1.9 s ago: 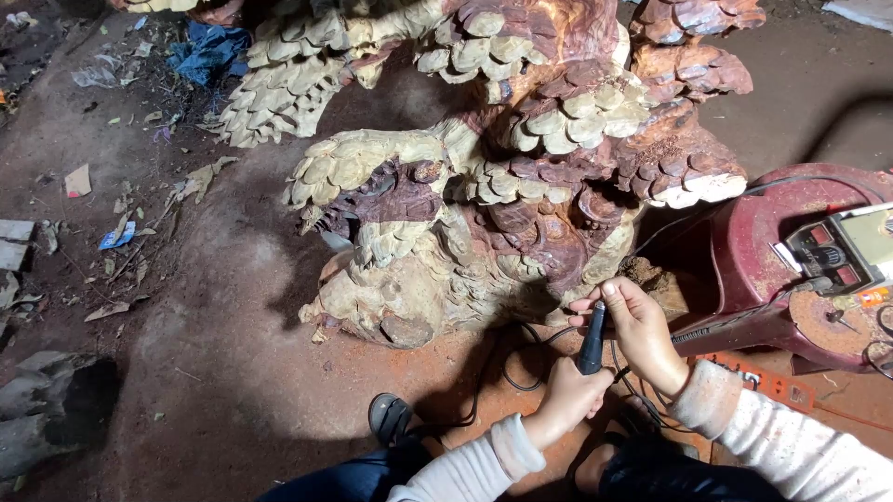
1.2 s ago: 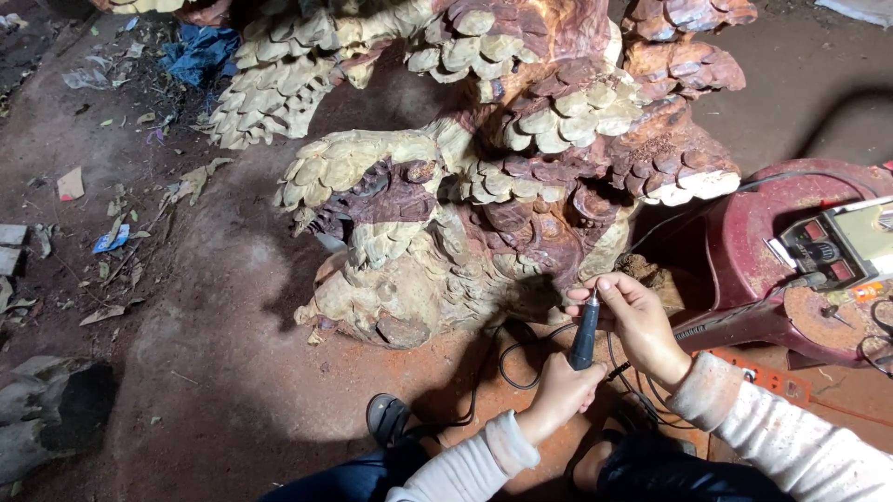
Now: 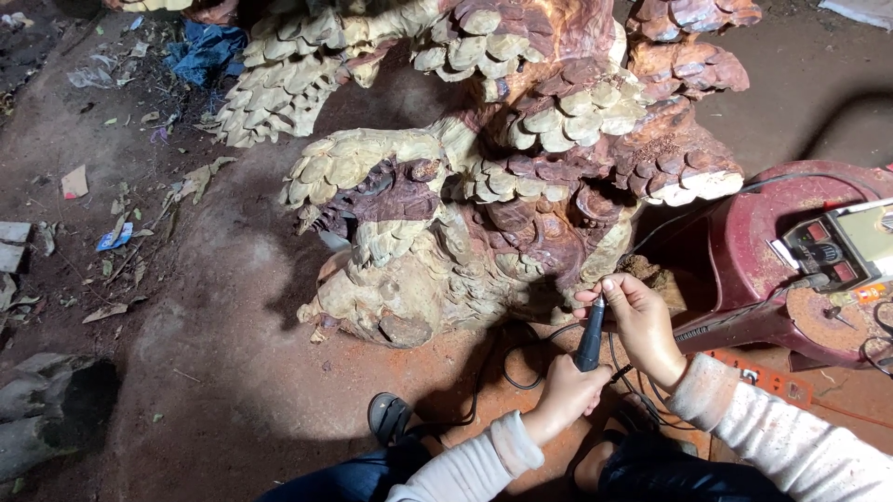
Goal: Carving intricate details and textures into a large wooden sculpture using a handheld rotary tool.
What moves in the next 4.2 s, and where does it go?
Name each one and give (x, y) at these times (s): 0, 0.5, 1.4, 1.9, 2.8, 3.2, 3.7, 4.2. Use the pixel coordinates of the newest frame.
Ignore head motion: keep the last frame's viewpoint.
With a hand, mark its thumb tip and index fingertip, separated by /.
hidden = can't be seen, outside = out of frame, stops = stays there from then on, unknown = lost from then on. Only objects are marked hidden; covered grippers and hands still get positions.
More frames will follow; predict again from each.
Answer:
black handheld rotary carving tool: (589, 347) (587, 346) (562, 352) (544, 339) (532, 345) (528, 340) (530, 331) (539, 335)
left hand: (604, 371)/(596, 387) (607, 369)/(595, 380) (589, 373)/(577, 374) (570, 348)/(567, 359) (534, 331)/(550, 354) (508, 323)/(538, 344) (507, 313)/(539, 334) (520, 317)/(551, 336)
right hand: (610, 284)/(598, 288) (610, 280)/(592, 284) (699, 271)/(693, 249) (817, 240)/(829, 239) (606, 319)/(621, 323) (500, 306)/(508, 326) (504, 295)/(523, 317) (508, 299)/(526, 322)

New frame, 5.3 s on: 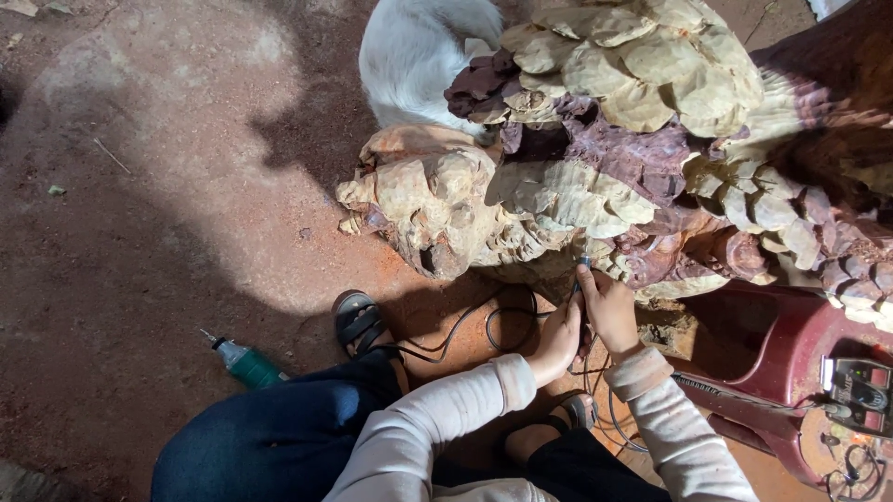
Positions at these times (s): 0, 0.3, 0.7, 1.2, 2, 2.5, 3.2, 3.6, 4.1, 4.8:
black handheld rotary carving tool: (583, 310) (582, 311) (579, 314) (559, 286) (567, 286) (565, 281) (570, 280) (570, 277) (577, 277) (591, 311)
left hand: (577, 292)/(587, 319) (576, 292)/(588, 321) (570, 292)/(586, 324) (563, 296)/(551, 276) (571, 296)/(569, 259) (566, 296)/(564, 260) (575, 287)/(580, 254) (574, 288)/(579, 255) (583, 288)/(587, 253) (601, 306)/(592, 285)
right hand: (582, 268)/(582, 300) (577, 267)/(583, 302) (572, 270)/(577, 301) (575, 264)/(573, 291) (574, 258)/(572, 289) (572, 255)/(572, 286) (586, 256)/(574, 275) (586, 251)/(570, 273) (594, 251)/(579, 279) (593, 272)/(600, 292)

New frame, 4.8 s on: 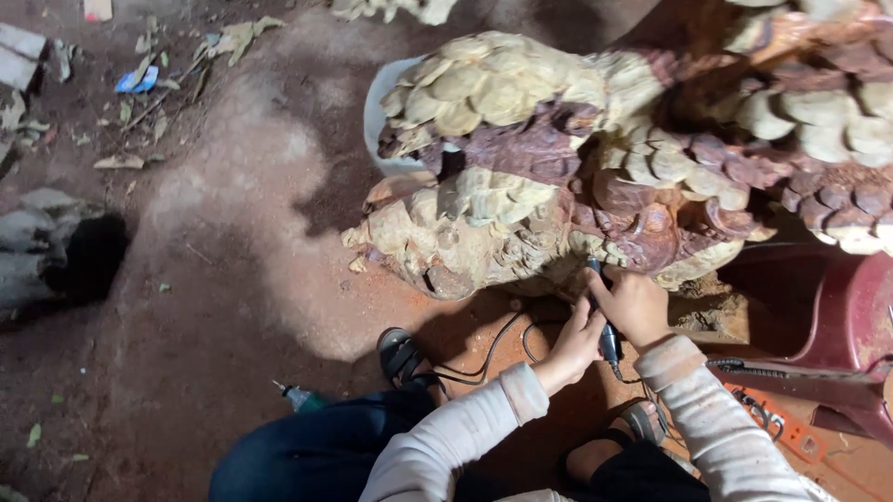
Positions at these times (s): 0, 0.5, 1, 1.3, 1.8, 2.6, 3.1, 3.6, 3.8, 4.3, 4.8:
black handheld rotary carving tool: (603, 312) (603, 313) (598, 311) (596, 311) (588, 308) (559, 288) stops
left hand: (610, 305)/(602, 287) (606, 303)/(594, 288) (601, 302)/(593, 287) (597, 305)/(593, 289) (589, 303)/(582, 285) (553, 304)/(551, 278) (559, 304)/(553, 280) (559, 302)/(556, 273) (569, 298)/(560, 270) stops
right hand: (592, 273)/(609, 291) (589, 277)/(606, 294) (585, 276)/(603, 297) (581, 271)/(600, 295) (578, 267)/(595, 290) (566, 264)/(576, 286) (564, 265)/(579, 283) (568, 263)/(583, 282) stops

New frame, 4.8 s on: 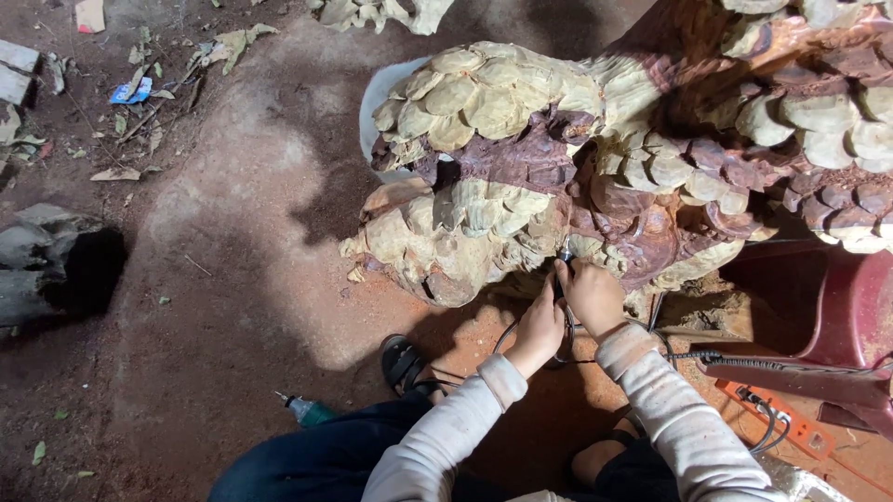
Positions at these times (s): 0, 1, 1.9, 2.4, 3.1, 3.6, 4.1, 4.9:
black handheld rotary carving tool: (557, 289) (558, 287) (607, 318) (602, 319) (599, 320) (597, 319) stops
left hand: (560, 301)/(550, 275) (558, 299)/(550, 273) (606, 326)/(591, 301) (599, 322)/(581, 302) (596, 322)/(583, 303) (593, 320)/(581, 298) (593, 319)/(583, 300) (590, 320)/(575, 302)
right hand: (559, 262)/(574, 283) (561, 260)/(574, 284) (591, 285)/(608, 285) (586, 285)/(605, 294) (583, 287)/(602, 298) stops

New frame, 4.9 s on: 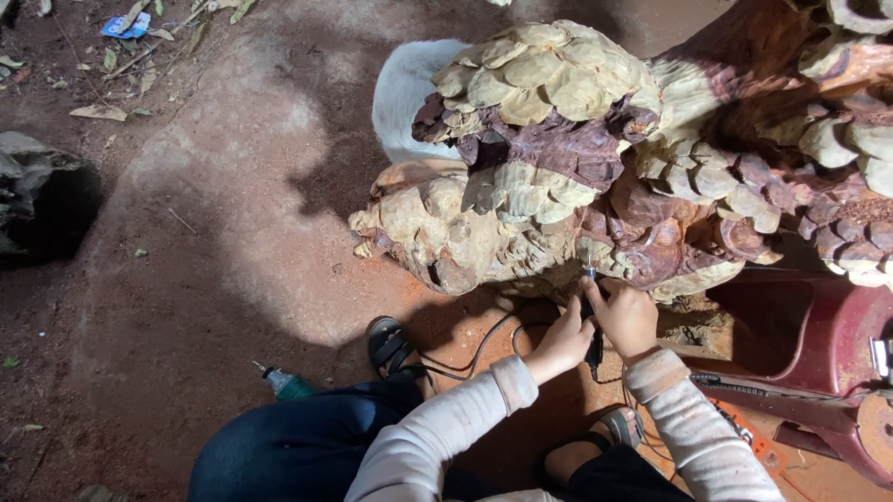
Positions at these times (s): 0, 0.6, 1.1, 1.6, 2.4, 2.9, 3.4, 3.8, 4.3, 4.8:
black handheld rotary carving tool: (592, 318) (584, 314) (576, 291) (555, 281) (567, 287) (612, 339) (605, 332) stops
left hand: (592, 319)/(576, 300) (591, 310)/(572, 294) (577, 309)/(572, 284) (558, 292)/(551, 269) (568, 299)/(563, 275) (622, 333)/(597, 309) (612, 322)/(599, 306) (619, 321)/(614, 309) (611, 314)/(608, 302) (608, 316)/(608, 303)
right hand: (587, 281)/(601, 297) (578, 277)/(593, 297) (584, 272)/(586, 289) (569, 264)/(569, 285) (578, 271)/(581, 287) (602, 302)/(608, 305) (603, 289)/(612, 301) (600, 288)/(608, 296) (597, 291)/(608, 300) (595, 290)/(612, 310)

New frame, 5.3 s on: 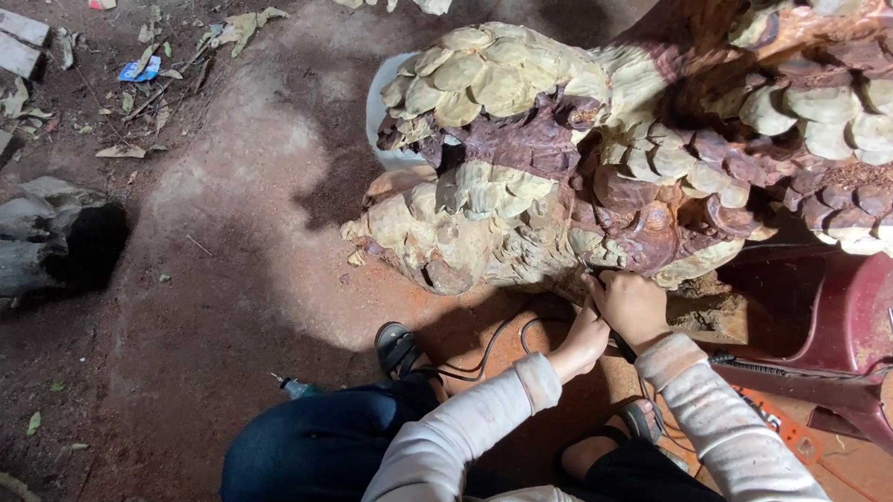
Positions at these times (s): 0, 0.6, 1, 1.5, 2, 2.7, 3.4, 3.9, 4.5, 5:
black handheld rotary carving tool: (607, 315) (609, 316) (610, 318) (594, 327) (558, 298) (554, 298) (546, 284) (557, 278) (549, 270) (565, 270)
left hand: (611, 304)/(606, 284) (610, 301)/(608, 292) (613, 304)/(609, 297) (601, 315)/(594, 302) (567, 302)/(561, 263) (559, 308)/(555, 272) (559, 298)/(577, 271) (563, 288)/(581, 269) (554, 281)/(577, 265) (564, 279)/(596, 266)
right hand: (590, 282)/(612, 297) (591, 280)/(607, 292) (591, 280)/(608, 295) (581, 290)/(596, 305) (560, 270)/(563, 288) (562, 275)/(557, 298) (572, 270)/(552, 277) (590, 266)/(567, 275) (575, 265)/(553, 269) (594, 269)/(572, 268)

